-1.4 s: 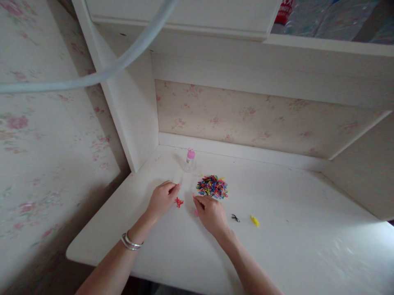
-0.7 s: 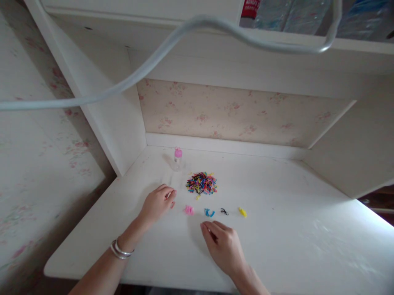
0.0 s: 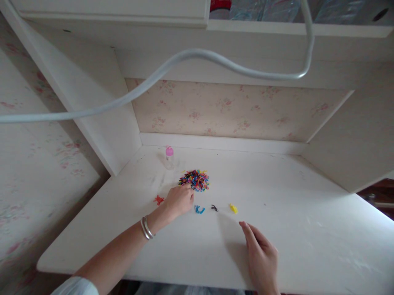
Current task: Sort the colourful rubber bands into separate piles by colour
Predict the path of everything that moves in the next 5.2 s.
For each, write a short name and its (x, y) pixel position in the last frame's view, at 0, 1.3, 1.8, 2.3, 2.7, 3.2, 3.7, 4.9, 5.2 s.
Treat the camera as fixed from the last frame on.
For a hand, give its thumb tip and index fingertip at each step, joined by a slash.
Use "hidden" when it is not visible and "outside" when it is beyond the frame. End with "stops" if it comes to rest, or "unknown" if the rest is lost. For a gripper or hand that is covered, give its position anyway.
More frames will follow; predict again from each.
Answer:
red rubber band: hidden hidden (205, 186) (171, 197) (159, 199) hidden hidden hidden hidden
blue rubber band: hidden hidden hidden hidden hidden hidden (181, 187) (197, 208) hidden
left hand: (192, 194)/(191, 199) (161, 210)/(164, 210) (155, 219)/(159, 217) (157, 220)/(161, 220) (157, 220)/(161, 221) (163, 216)/(166, 221) (180, 189)/(182, 189) (192, 205)/(191, 210) (193, 205)/(192, 212)
right hand: (243, 227)/(240, 225) (222, 212)/(219, 215) (207, 188)/(206, 191) (175, 198)/(175, 203) (163, 199)/(166, 205) (220, 222)/(217, 228) (223, 228)/(219, 234) (205, 217)/(203, 217) (205, 216)/(201, 215)

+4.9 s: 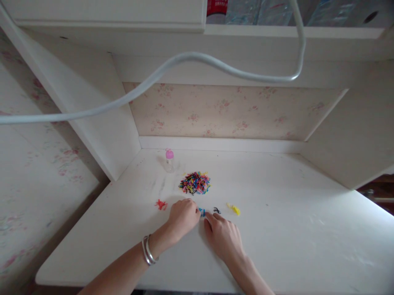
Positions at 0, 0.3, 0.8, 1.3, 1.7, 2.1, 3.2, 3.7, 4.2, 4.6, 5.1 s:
yellow rubber band: hidden hidden hidden hidden hidden (207, 190) (234, 207) hidden hidden hidden hidden
left hand: (195, 208)/(193, 213) (195, 208)/(194, 215) (194, 209)/(194, 216) (191, 210)/(192, 218) (191, 208)/(192, 217) (156, 188)/(158, 193) (156, 191)/(157, 193) (154, 191)/(156, 193) (153, 192)/(155, 194) (162, 194)/(164, 197) (202, 194)/(199, 194)
right hand: (208, 220)/(205, 220) (208, 219)/(204, 218) (207, 220)/(202, 217) (207, 220)/(201, 215) (208, 199)/(207, 200) (207, 192)/(207, 197) (239, 207)/(236, 213) (219, 214)/(217, 211) (218, 214)/(216, 217) (227, 223)/(225, 224) (235, 226)/(231, 230)

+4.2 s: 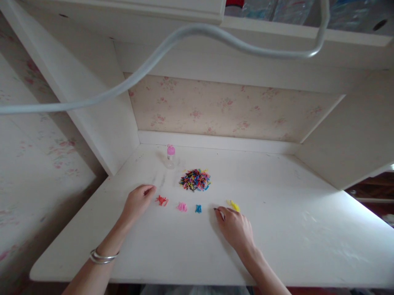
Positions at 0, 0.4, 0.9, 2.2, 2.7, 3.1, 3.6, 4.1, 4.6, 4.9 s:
left hand: (155, 187)/(156, 189) (165, 190)/(166, 193) (203, 191)/(200, 191) (203, 184)/(202, 188) (202, 210)/(200, 215) (189, 197)/(191, 200) (151, 217)/(150, 217) stops
right hand: (219, 211)/(217, 214) (229, 219)/(225, 221) (237, 222)/(231, 226) (237, 223)/(230, 226) (235, 223)/(229, 227) (234, 223)/(228, 226) (209, 192)/(210, 189) (209, 190)/(209, 188) (213, 186)/(212, 189) (213, 195)/(212, 200)

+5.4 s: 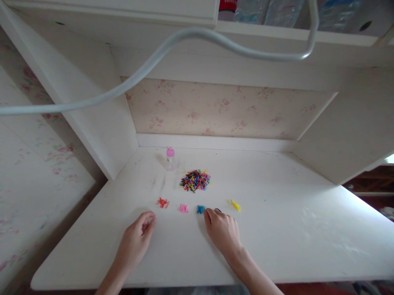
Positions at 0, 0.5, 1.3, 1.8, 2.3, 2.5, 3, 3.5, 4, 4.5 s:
blue rubber band: hidden hidden hidden hidden (194, 175) (195, 179) (204, 207) hidden hidden hidden
left hand: (156, 219)/(155, 219) (166, 216)/(166, 217) (201, 185)/(199, 183) (200, 184)/(196, 183) (194, 176)/(194, 178) (195, 177)/(195, 178) (204, 210)/(201, 214) (179, 207)/(181, 211) (160, 221)/(162, 219) (160, 222)/(164, 220)
right hand: (208, 212)/(208, 218) (224, 223)/(220, 227) (229, 225)/(223, 227) (229, 224)/(222, 227) (229, 224)/(223, 227) (229, 224)/(223, 227) (229, 224)/(222, 227) (226, 215)/(220, 219) (208, 189)/(207, 190) (217, 186)/(215, 190)

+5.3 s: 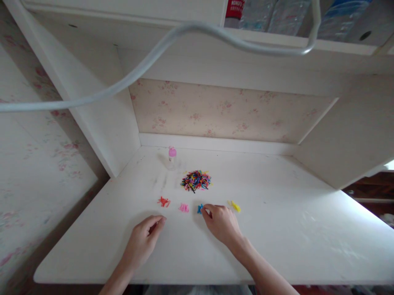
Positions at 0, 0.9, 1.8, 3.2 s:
black rubber band: hidden (208, 188) (219, 212) hidden
left hand: (164, 221)/(167, 220) (165, 223)/(170, 221) (168, 224)/(171, 222) (194, 194)/(190, 196)
right hand: (206, 208)/(205, 212) (210, 188)/(209, 190) (223, 216)/(220, 220) (219, 207)/(219, 212)

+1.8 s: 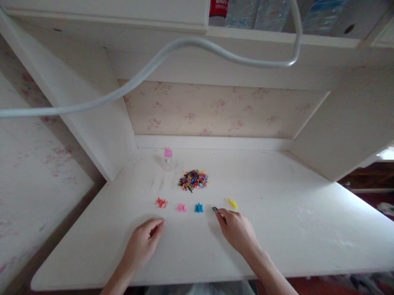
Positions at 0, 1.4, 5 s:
left hand: (164, 225)/(168, 223) (190, 193)/(186, 196) (163, 219)/(164, 221)
right hand: (220, 214)/(218, 218) (216, 205)/(216, 210) unknown

